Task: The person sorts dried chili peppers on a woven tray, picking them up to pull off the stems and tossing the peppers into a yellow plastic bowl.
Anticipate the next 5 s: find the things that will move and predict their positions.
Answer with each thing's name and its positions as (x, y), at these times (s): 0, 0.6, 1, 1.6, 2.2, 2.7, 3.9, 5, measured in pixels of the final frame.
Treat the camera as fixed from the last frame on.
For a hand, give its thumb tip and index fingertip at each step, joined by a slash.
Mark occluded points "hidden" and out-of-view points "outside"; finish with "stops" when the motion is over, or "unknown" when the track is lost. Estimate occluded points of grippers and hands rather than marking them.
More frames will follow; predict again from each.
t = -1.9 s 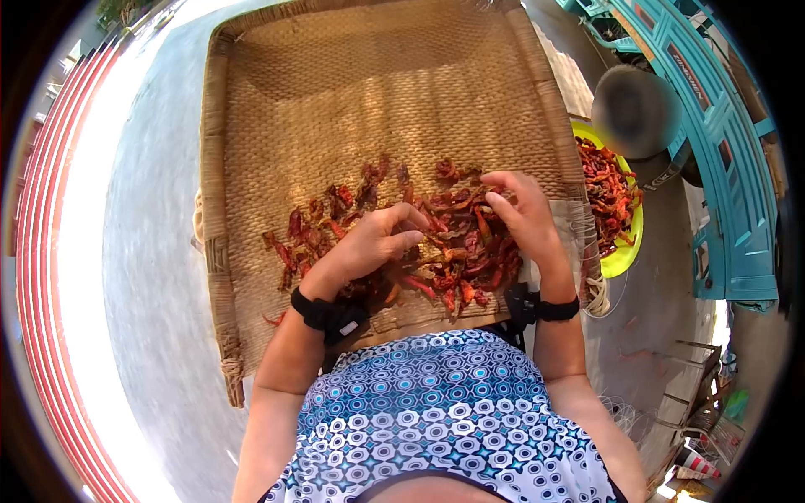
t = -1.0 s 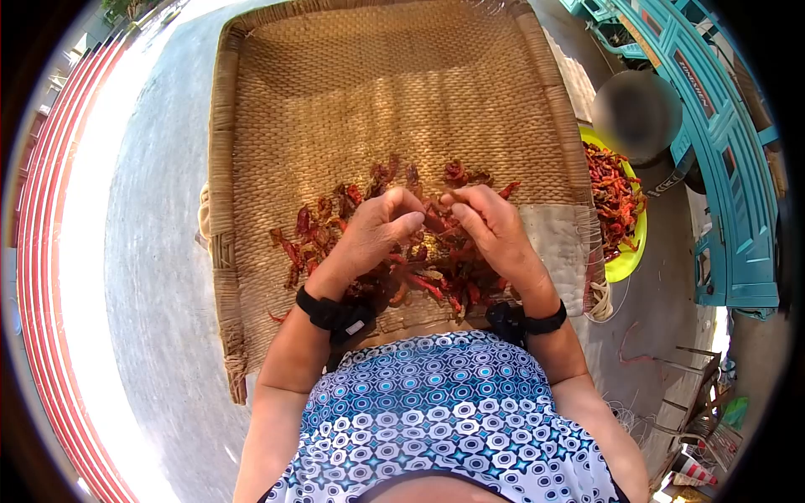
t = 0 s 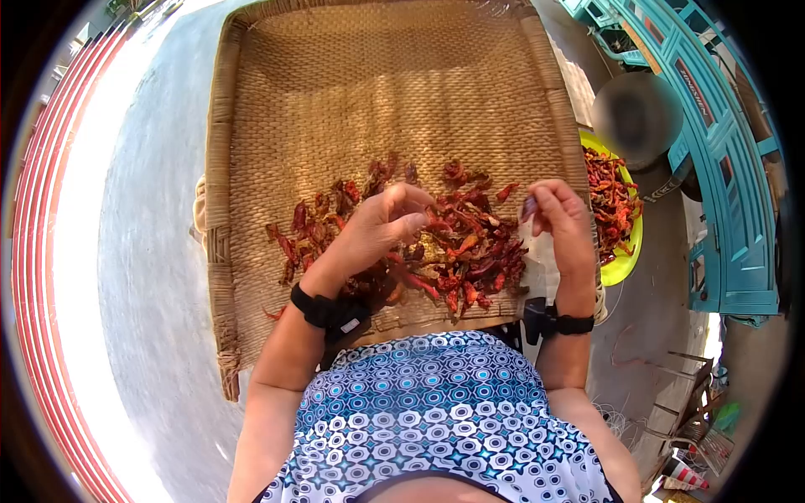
thin red dried chili pepper: hidden (485, 215) (448, 217) hidden hidden hidden hidden hidden
wrinkled red dried chili pepper: hidden hidden hidden (391, 211) (437, 211) hidden hidden hidden
brownish dried chili pepper: hidden hidden hidden hidden hidden (370, 184) (430, 223) (427, 234)
left hand: (427, 212)/(430, 207) (427, 212)/(429, 201) (422, 217)/(422, 210) (391, 225)/(389, 209) (423, 213)/(422, 205) (376, 198)/(362, 176) (425, 227)/(425, 219) (421, 241)/(418, 231)
right hand: (545, 188)/(534, 189) (483, 224)/(489, 218) (468, 228)/(469, 223) (487, 203)/(477, 202) (454, 220)/(451, 215) (551, 185)/(544, 174) (439, 226)/(442, 219) (440, 237)/(443, 224)

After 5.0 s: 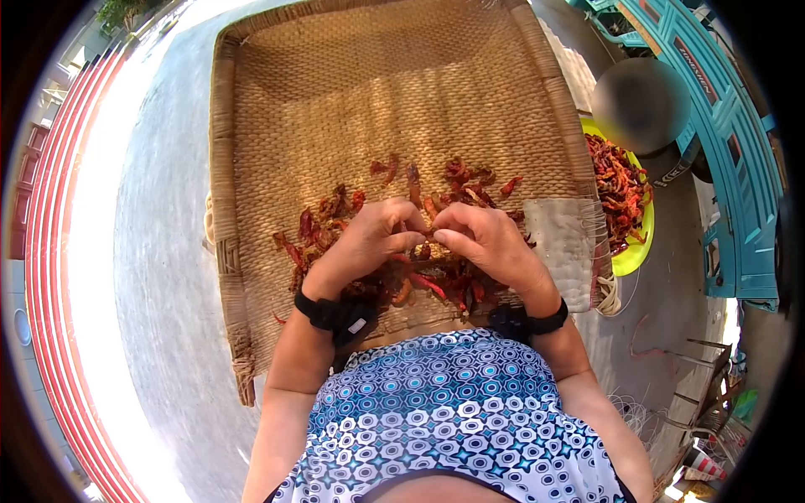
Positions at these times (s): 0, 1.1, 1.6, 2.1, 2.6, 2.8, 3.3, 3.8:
orange dried chili pepper: hidden (464, 210) (566, 138) hidden hidden hidden hidden hidden
left hand: (424, 241)/(420, 231) (429, 231)/(428, 225) (433, 248)/(442, 230) (430, 238)/(443, 232) (421, 238)/(417, 198) (419, 235)/(416, 198) (414, 229)/(415, 213) (416, 232)/(419, 214)
right hand: (442, 236)/(445, 223) (486, 223)/(485, 210) (561, 162)/(563, 151) (467, 226)/(466, 220) (503, 172)/(500, 149) (468, 180)/(459, 159) (481, 183)/(477, 178) (455, 229)/(462, 215)

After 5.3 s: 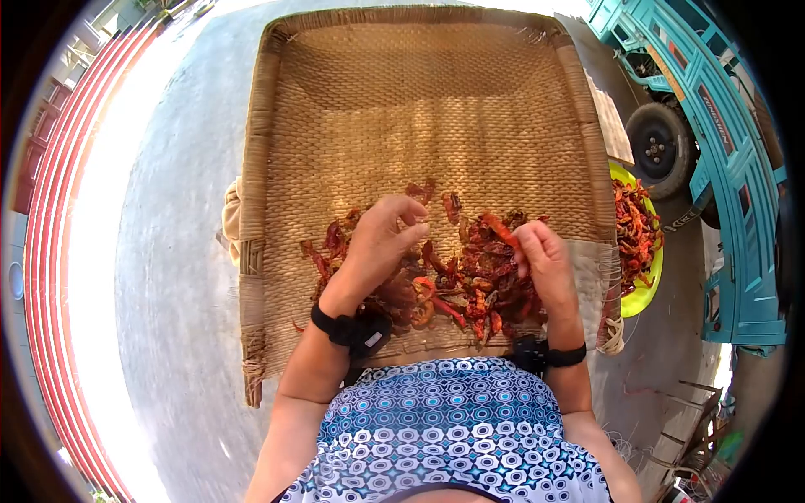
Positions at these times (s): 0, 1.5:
left hand: (422, 225)/(420, 216) (367, 249)/(374, 238)
right hand: (520, 229)/(511, 239) (624, 224)/(610, 210)

